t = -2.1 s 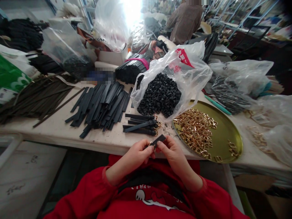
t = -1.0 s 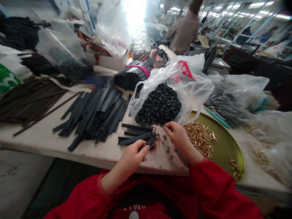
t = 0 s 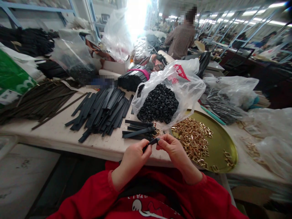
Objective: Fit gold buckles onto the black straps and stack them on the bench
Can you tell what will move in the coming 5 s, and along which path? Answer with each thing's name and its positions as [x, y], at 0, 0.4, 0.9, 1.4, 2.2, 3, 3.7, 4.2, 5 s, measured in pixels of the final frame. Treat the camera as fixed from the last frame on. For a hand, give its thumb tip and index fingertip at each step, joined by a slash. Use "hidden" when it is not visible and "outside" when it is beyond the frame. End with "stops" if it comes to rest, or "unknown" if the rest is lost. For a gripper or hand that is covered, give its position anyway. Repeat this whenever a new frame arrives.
black strap: [150, 144] [150, 149] [148, 150] [150, 150] [149, 154] [153, 159] [153, 152] [139, 138] hidden
gold buckle: hidden hidden hidden [148, 150] [161, 149] [161, 157] [162, 149] hidden hidden
small black keeper loop: [156, 141] [155, 147] [153, 148] [153, 150] [154, 155] [152, 159] [154, 151] hidden hidden
left hand: [150, 147]/[152, 150] [151, 152]/[153, 157] [151, 151]/[155, 155] [150, 151]/[146, 146] [153, 158]/[153, 158] [153, 164]/[157, 162] [153, 152]/[149, 157] [117, 116]/[117, 117] [135, 147]/[131, 152]
right hand: [158, 141]/[160, 143] [158, 147]/[155, 145] [156, 147]/[152, 145] [161, 146]/[154, 150] [154, 150]/[160, 153] [156, 155]/[155, 154] [157, 145]/[151, 141] [145, 143]/[146, 133] [156, 131]/[150, 130]

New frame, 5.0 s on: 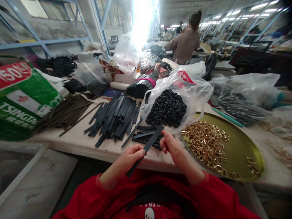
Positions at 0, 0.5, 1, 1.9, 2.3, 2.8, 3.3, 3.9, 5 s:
black strap: [145, 150] [148, 161] [148, 153] [149, 160] [152, 149] [159, 145] [160, 149] [165, 148] [161, 151]
small black keeper loop: hidden hidden hidden hidden [175, 118] [169, 134] [167, 144] hidden hidden
left hand: [146, 150]/[142, 155] [157, 147]/[158, 149] [155, 142]/[157, 140] [156, 148]/[159, 145] [158, 142]/[160, 143] [160, 143]/[160, 148] [160, 151]/[159, 157] [165, 148]/[165, 151] [164, 151]/[165, 159]
right hand: [165, 135]/[159, 133] [167, 130]/[163, 137] [168, 112]/[171, 108] [170, 124]/[171, 120] [173, 117]/[175, 120] [169, 135]/[169, 132] [169, 144]/[170, 141] [194, 141]/[193, 142] [173, 148]/[171, 145]

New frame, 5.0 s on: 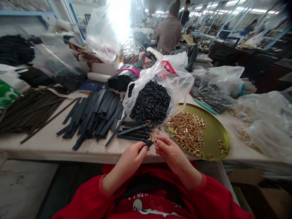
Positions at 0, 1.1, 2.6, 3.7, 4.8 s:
black strap: [146, 146] [151, 148] [150, 141] [148, 148] [147, 146]
gold buckle: [155, 141] [148, 148] hidden hidden [147, 146]
small black keeper loop: hidden hidden [156, 133] [153, 145] [152, 144]
left hand: [148, 146]/[149, 153] [151, 152]/[149, 157] [150, 143]/[152, 142] [150, 149]/[149, 156] [147, 148]/[150, 144]
right hand: [156, 142]/[155, 139] [150, 150]/[153, 153] [158, 125]/[155, 133] [155, 145]/[153, 143] [151, 146]/[151, 143]

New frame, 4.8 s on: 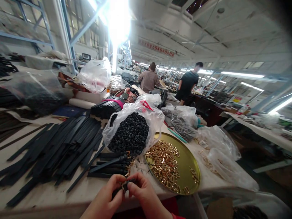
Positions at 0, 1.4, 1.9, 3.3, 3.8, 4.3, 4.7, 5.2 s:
black strap: [124, 186] [129, 206] [112, 176] hidden hidden hidden hidden hidden
gold buckle: [124, 187] [139, 199] hidden hidden hidden hidden hidden hidden
small black keeper loop: [129, 183] [129, 206] hidden hidden hidden hidden hidden hidden
black strap: [86, 169] [86, 169] [95, 151] [123, 174] [119, 182] [121, 193] [124, 188] [129, 180]
small black keeper loop: hidden hidden hidden [133, 168] [129, 177] [128, 189] [129, 187] hidden
left hand: [123, 189]/[127, 183] [129, 211]/[131, 204] [105, 157]/[104, 156] [123, 180]/[127, 169] [122, 182]/[124, 187] [122, 195]/[120, 206] [125, 193]/[124, 200] [125, 187]/[127, 174]
right hand: [128, 186]/[128, 182] [132, 198]/[129, 200] [122, 168]/[124, 162] [136, 168]/[137, 166] [129, 183]/[130, 172] [130, 187]/[129, 183] [130, 186]/[131, 183] [124, 187]/[126, 179]

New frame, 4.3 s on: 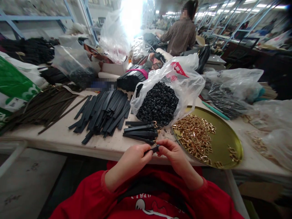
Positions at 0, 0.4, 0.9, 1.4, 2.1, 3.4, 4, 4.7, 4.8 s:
black strap: [151, 150] [154, 147] [158, 142] [154, 135] [151, 140] [151, 143] [157, 151] [156, 156] [158, 154]
gold buckle: hidden hidden hidden hidden [175, 127] [160, 139] [154, 151] [152, 153] [155, 154]
left hand: [152, 152]/[150, 159] [154, 151]/[153, 156] [154, 147]/[154, 138] [153, 138]/[151, 144] [153, 142]/[153, 149] [151, 145]/[152, 151] [156, 156]/[155, 156] [155, 157]/[153, 160] [157, 159]/[153, 163]
right hand: [159, 148]/[157, 145] [159, 147]/[159, 145] [154, 146]/[154, 142] [184, 126]/[184, 127] [177, 128]/[177, 130] [162, 139]/[162, 137] [156, 152]/[159, 153] [158, 157]/[158, 158] [157, 154]/[161, 155]

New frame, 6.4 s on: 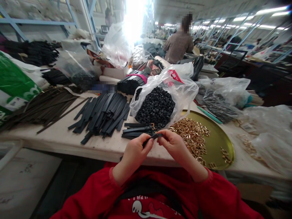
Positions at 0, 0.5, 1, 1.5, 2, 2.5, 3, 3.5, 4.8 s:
black strap: [150, 139] [150, 143] [150, 145] [149, 147] [148, 156] [157, 159] [154, 166] [151, 148] [138, 136]
gold buckle: hidden hidden [150, 146] [150, 145] [160, 154] [167, 158] [164, 154] [160, 150] hidden
small black keeper loop: [157, 135] [157, 140] [155, 143] [155, 147] [157, 158] [156, 160] [154, 166] [152, 148] hidden
left hand: [152, 141]/[152, 143] [153, 145]/[153, 149] [150, 148]/[153, 142] [150, 147]/[146, 147] [155, 157]/[152, 155] [158, 163]/[157, 161] [156, 170]/[157, 163] [151, 151]/[149, 159] [141, 128]/[141, 125]
right hand: [159, 138]/[156, 137] [158, 142]/[160, 142] [156, 144]/[154, 143] [162, 141]/[156, 145] [159, 158]/[159, 160] [160, 159]/[159, 158] [156, 165]/[153, 167] [154, 149]/[150, 145] [153, 114]/[155, 116]

